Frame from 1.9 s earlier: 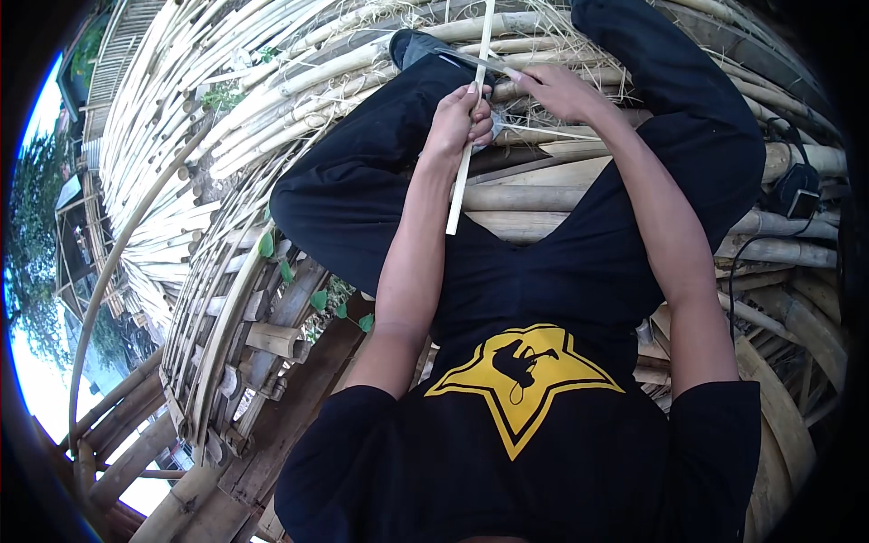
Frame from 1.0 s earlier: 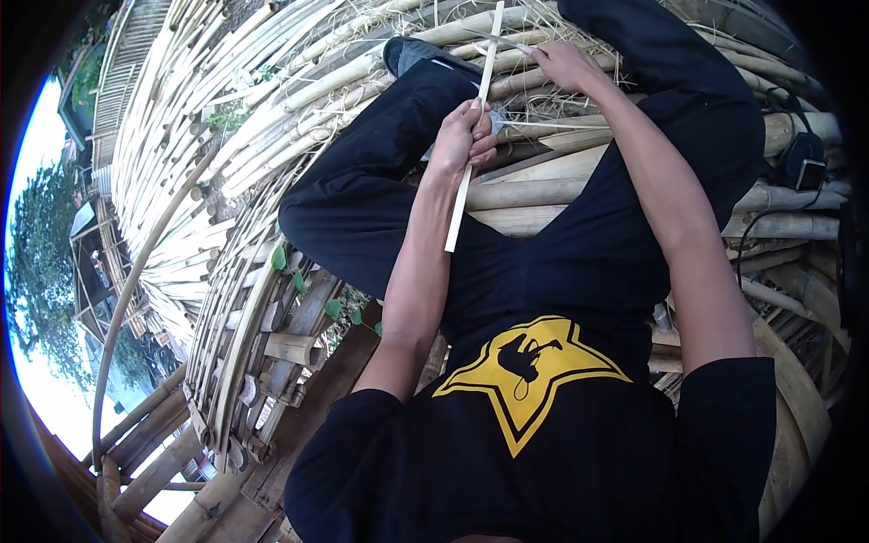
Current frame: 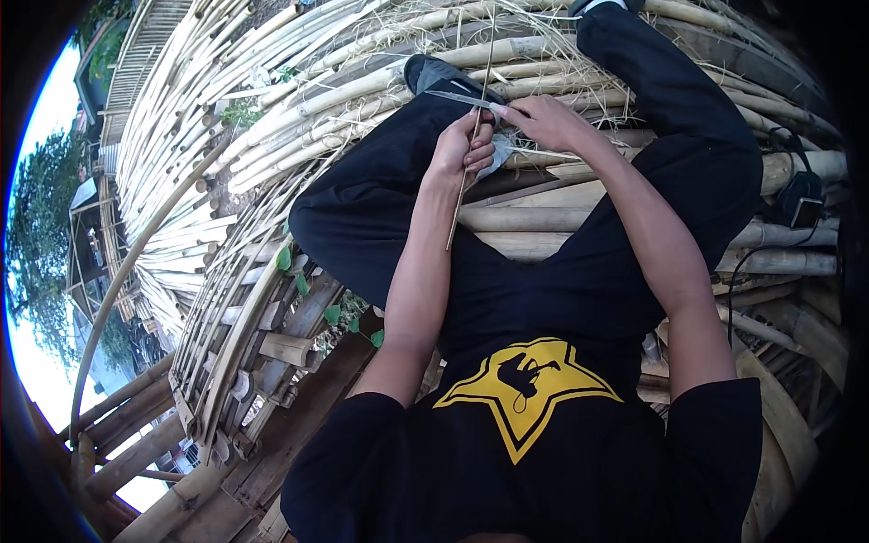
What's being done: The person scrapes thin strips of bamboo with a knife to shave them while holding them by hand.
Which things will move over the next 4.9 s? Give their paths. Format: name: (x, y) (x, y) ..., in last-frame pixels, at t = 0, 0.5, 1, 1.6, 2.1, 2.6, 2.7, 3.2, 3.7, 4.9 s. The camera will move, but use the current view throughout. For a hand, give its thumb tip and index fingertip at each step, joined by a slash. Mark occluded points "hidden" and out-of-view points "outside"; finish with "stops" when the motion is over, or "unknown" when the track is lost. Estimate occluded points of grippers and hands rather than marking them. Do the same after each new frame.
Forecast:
thin bamboo strip: (472, 138) (474, 135) (486, 150) (461, 160) (472, 123) (472, 179) (478, 180) (468, 130) (479, 126) (488, 133)
knife with dark handle: (494, 107) (492, 114) (546, 74) (560, 49) (497, 97) (549, 78) (565, 76) (512, 68) (500, 104) (511, 94)
left hand: (475, 110)/(492, 119) (475, 116)/(484, 124) (484, 130)/(494, 142) (465, 137)/(475, 151) (472, 103)/(482, 118) (476, 152)/(485, 173) (469, 170)/(479, 192) (470, 115)/(480, 128) (476, 116)/(493, 121) (492, 123)/(500, 133)
right hand: (500, 111)/(518, 122) (500, 118)/(518, 125) (542, 75)/(562, 91) (560, 50)/(572, 66) (504, 100)/(520, 106) (547, 80)/(566, 95) (562, 78)/(578, 94) (515, 72)/(534, 91) (501, 106)/(527, 121) (514, 97)/(526, 107)

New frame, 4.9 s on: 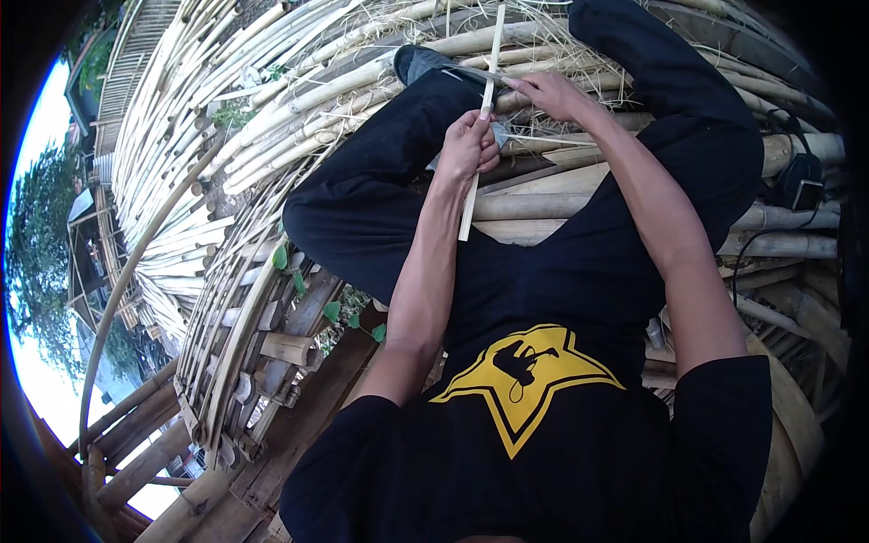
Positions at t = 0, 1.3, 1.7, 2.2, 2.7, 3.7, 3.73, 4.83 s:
thin bamboo strip: (483, 119) (479, 100) (492, 111) (494, 111) (482, 113) (485, 112) (486, 110) (462, 106)
knife with dark handle: (505, 80) (515, 53) (533, 39) (545, 35) (519, 73) (534, 49) (536, 42) (542, 34)
left hand: (487, 110)/(495, 119) (475, 103)/(493, 106) (489, 108)/(506, 121) (497, 117)/(495, 133) (486, 122)/(481, 133) (488, 124)/(482, 134) (488, 121)/(479, 133) (459, 118)/(448, 125)
right hand: (509, 82)/(522, 92) (512, 52)/(523, 77) (535, 36)/(540, 45) (547, 33)/(555, 40) (520, 68)/(534, 78) (538, 45)/(547, 58) (539, 43)/(548, 56) (540, 39)/(552, 53)

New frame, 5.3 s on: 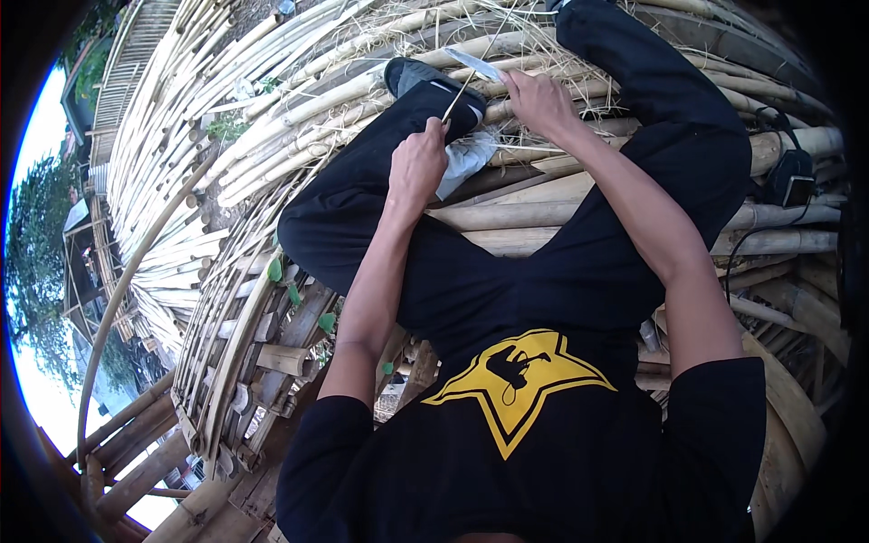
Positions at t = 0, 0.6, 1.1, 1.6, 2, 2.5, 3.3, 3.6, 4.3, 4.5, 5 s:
thin bamboo strip: (447, 117) (448, 114) (449, 116) (453, 116) (456, 117) (457, 103) (488, 125) (483, 128) (488, 121) (484, 115) (468, 106)
knife with dark handle: (501, 77) (493, 84) (479, 110) (479, 109) (476, 106) (520, 71) (517, 84) (512, 79) (516, 74) (517, 80) (486, 95)
left hand: (448, 126)/(438, 134) (453, 124)/(442, 133) (454, 124)/(444, 135) (453, 124)/(445, 138) (458, 127)/(449, 142) (463, 124)/(455, 145) outside outside (452, 85)/(442, 79) (495, 101)/(506, 109) (472, 97)/(482, 104)
right hand: (509, 75)/(521, 86) (497, 83)/(513, 95) (481, 110)/(497, 122) (466, 107)/(494, 123) (460, 101)/(494, 134) (494, 70)/(505, 83) (486, 78)/(492, 87) (482, 78)/(487, 86) (487, 72)/(495, 84) (487, 77)/(493, 85) (486, 99)/(497, 98)

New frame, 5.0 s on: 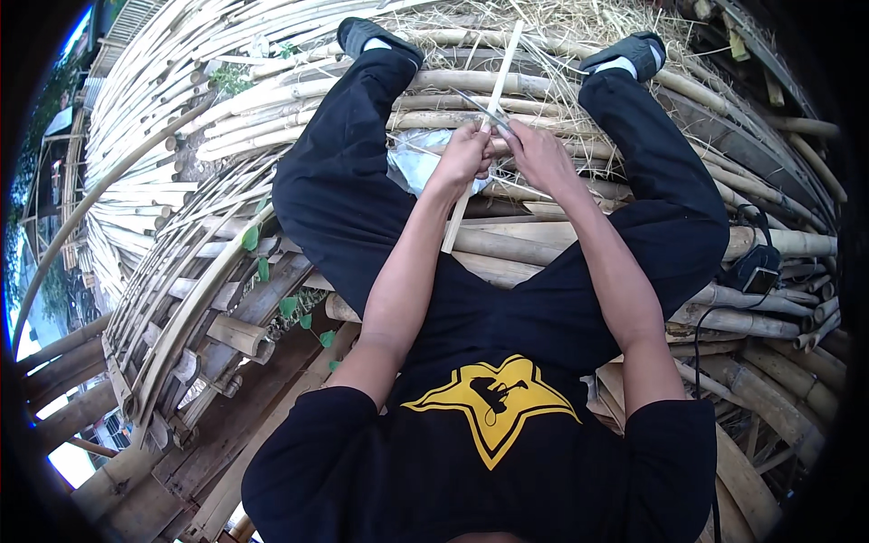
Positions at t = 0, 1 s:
thin bamboo strip: (485, 133) (471, 149)
left hand: (491, 125)/(498, 135) (479, 141)/(481, 150)

